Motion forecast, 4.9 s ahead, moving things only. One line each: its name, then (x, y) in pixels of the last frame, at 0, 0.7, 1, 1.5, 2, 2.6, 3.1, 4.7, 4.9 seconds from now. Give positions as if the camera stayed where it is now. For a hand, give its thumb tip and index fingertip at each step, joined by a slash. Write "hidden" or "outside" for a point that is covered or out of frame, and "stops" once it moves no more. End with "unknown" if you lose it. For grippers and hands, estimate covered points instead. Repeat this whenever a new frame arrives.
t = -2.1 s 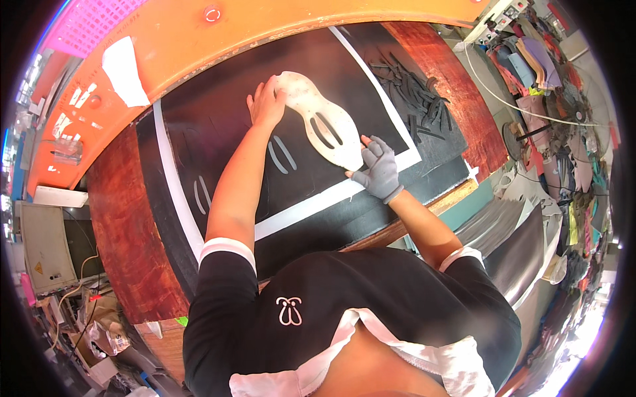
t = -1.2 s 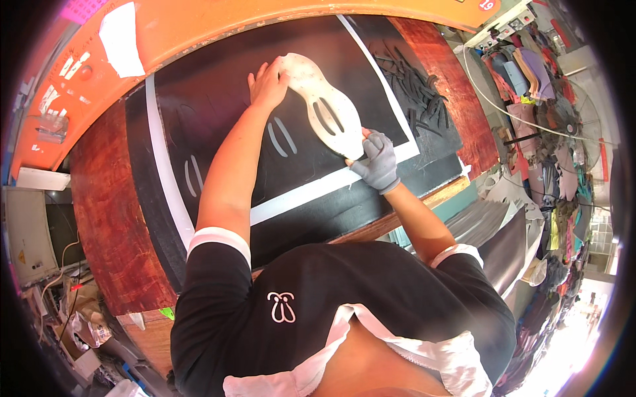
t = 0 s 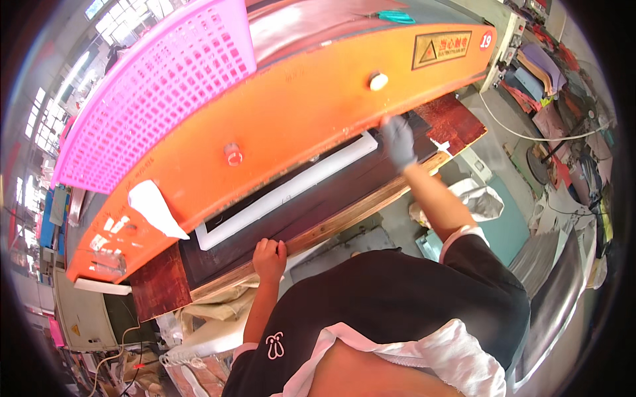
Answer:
sole-shaped cutting die: hidden hidden hidden (338, 203) (362, 243) (372, 255) (375, 253) (408, 252) (411, 256)
sliding wooden press table with black mat: (313, 201) (311, 206) (309, 197) (332, 233) (332, 257) (343, 259) stops
left hand: (282, 245)/(277, 252) (274, 237)/(271, 244) (275, 236)/(271, 241) (325, 309)/(318, 315) (361, 361)/(357, 362) (372, 297)/(361, 278) (385, 292)/(374, 275) (373, 293)/(371, 286) (359, 246)/(348, 233)
right hand: (380, 121)/(376, 130) (353, 198)/(361, 194) (353, 192)/(360, 191) (405, 262)/(411, 261) (367, 281)/(380, 243) (371, 278)/(374, 242) (373, 270)/(374, 238) (425, 289)/(437, 261) (424, 289)/(440, 265)

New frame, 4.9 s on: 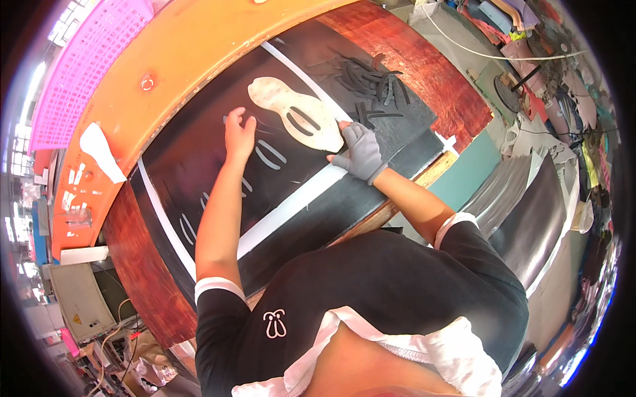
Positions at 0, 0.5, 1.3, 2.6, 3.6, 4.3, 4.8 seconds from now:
sole-shaped cutting die: (296, 113) (287, 127) (311, 117) (296, 103) stops
sliding wooden press table with black mat: (278, 159) (278, 159) (278, 159) (293, 144) (309, 150) (299, 154) (330, 188)
left hand: (253, 119)/(242, 110) (251, 96)/(243, 88) (261, 93)/(249, 84) (285, 237)/(283, 227) (287, 192)/(285, 199) (294, 193)/(288, 199) (346, 241)/(338, 249)
right hand: (332, 160)/(342, 127) (331, 159)/(340, 135) (336, 158)/(342, 137) (369, 178)/(374, 180) (363, 100)/(360, 103) (361, 146)/(360, 133) (408, 190)/(413, 184)

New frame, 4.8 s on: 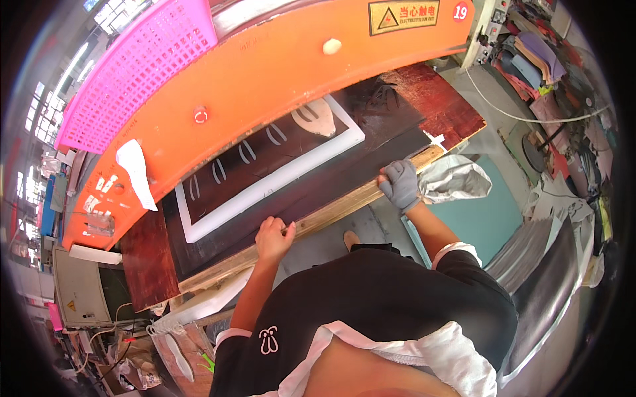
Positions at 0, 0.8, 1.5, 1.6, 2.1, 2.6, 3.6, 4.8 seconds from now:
sole-shaped cutting die: (312, 113) (339, 146) (342, 158) (345, 161) (380, 157) (391, 139) (408, 177) (402, 184)
sliding wooden press table with black mat: (298, 174) (326, 227) stops
large black material sheet: (258, 157) (258, 157) (258, 157) (258, 157) (258, 157) (258, 157) (258, 157) (297, 211)
left hand: (293, 226)/(281, 232) (346, 284)/(340, 275) (361, 234)/(349, 209) (365, 229)/(349, 202) (384, 214)/(380, 205) (383, 228)/(374, 209) (370, 241)/(363, 223) (370, 243)/(367, 223)
right hand: (379, 180)/(384, 172) (347, 198)/(355, 163) (349, 183)/(350, 156) (350, 182)/(351, 158) (375, 172)/(365, 165) (397, 162)/(389, 152) (428, 185)/(426, 175) (377, 200)/(396, 171)

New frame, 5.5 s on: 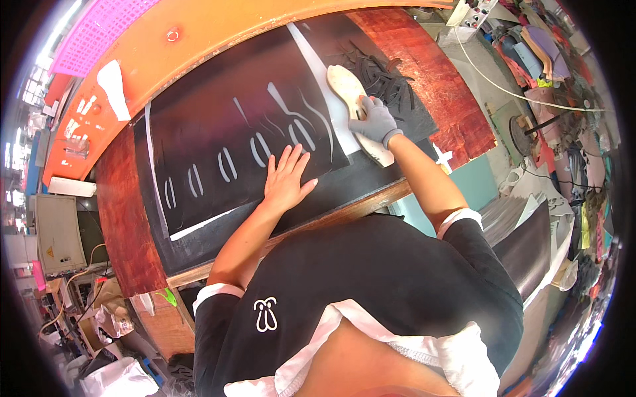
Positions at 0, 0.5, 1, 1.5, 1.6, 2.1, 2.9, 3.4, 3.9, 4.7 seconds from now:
sole-shaped cutting die: (358, 109) (329, 109) stops
large black material sheet: (243, 129) (237, 133) (236, 132) (237, 131) (237, 131) (237, 131) (232, 134) stops
bunch of black slotted cut pieces: (295, 125) (295, 125) (295, 131) (300, 93) (300, 99) (310, 3) (265, 152) (267, 81) (262, 116) (216, 100)
left hand: (313, 182)/(306, 155) (312, 168)/(327, 174) (318, 168)/(337, 173) (307, 123)/(309, 130) (307, 114)/(315, 127) (317, 139)/(318, 148) (278, 180)/(297, 175) (291, 185)/(308, 198) (275, 125)/(290, 132) (263, 203)/(278, 209)
right hand: (349, 124)/(362, 100) (334, 173)/(316, 142) (327, 161)/(321, 148) (326, 79)/(319, 79) (324, 83)/(319, 82) outside (293, 179)/(283, 165) (285, 48)/(279, 52) (279, 90)/(274, 102) (237, 107)/(238, 106)

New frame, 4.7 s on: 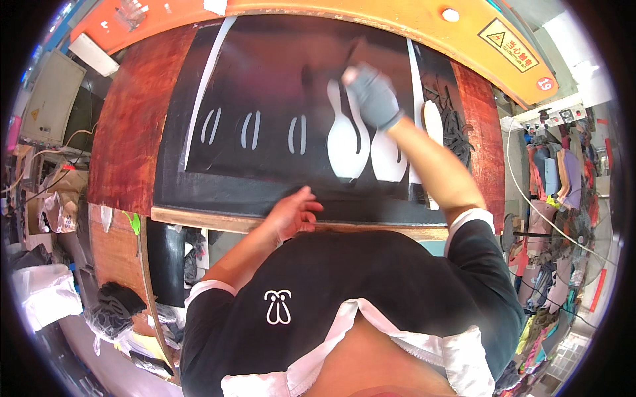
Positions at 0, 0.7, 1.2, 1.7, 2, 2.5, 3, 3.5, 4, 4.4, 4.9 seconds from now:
bunch of black slotted cut pieces: (338, 65) (325, 121) (327, 115) (326, 117) (350, 69) outside (261, 145) (293, 70) (272, 96) (269, 102) (321, 12)
left hand: (308, 184)/(316, 196) (310, 200)/(318, 210) (328, 135)/(329, 147) (321, 151)/(324, 156) (318, 153)/(321, 161) (289, 187)/(292, 194) (248, 171)/(260, 170) (257, 190)/(261, 202) (277, 118)/(281, 131) (270, 125)/(275, 128) (268, 137)/(264, 142)
right hand: (348, 84)/(348, 83) (337, 125)/(335, 124) (346, 104)/(337, 112) (346, 99)/(338, 108) (379, 42)/(373, 45) outside (262, 181)/(255, 161) (315, 46)/(306, 49) (284, 83)/(279, 93) (277, 87)/(274, 97) outside

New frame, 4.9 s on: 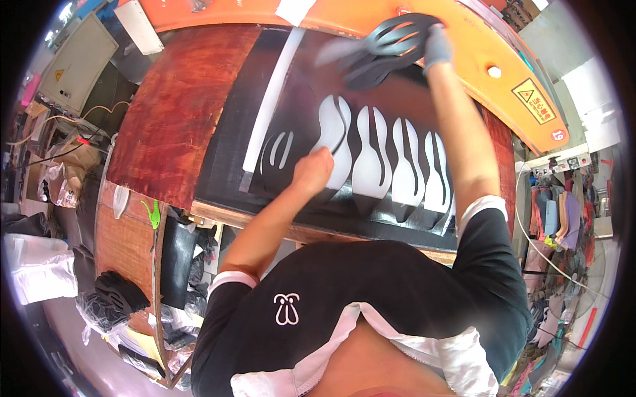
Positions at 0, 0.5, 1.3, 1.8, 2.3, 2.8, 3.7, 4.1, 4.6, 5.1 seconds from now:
bunch of black slotted cut pieces: (390, 48) (359, 43) (187, 119) stops
black slotted cut piece: (282, 145) (282, 145) (286, 143) (288, 142) (311, 108) (296, 115) (222, 54) (179, 107) (193, 121) (193, 121)
left hand: (331, 156)/(324, 159) (261, 178)/(245, 169) (276, 185)/(262, 168) (275, 179)/(287, 171) (267, 182)/(277, 182) (301, 133)/(305, 148) (314, 180)/(306, 186) (314, 176)/(307, 186) (299, 172)/(297, 181) (298, 188)/(284, 174)
right hand: (432, 21)/(424, 26) outside/(381, 1) (189, 148)/(183, 132) (292, 187)/(289, 155) (331, 98)/(321, 103) (310, 113)/(303, 121) (248, 8)/(242, 14) (173, 129)/(170, 112) outside outside

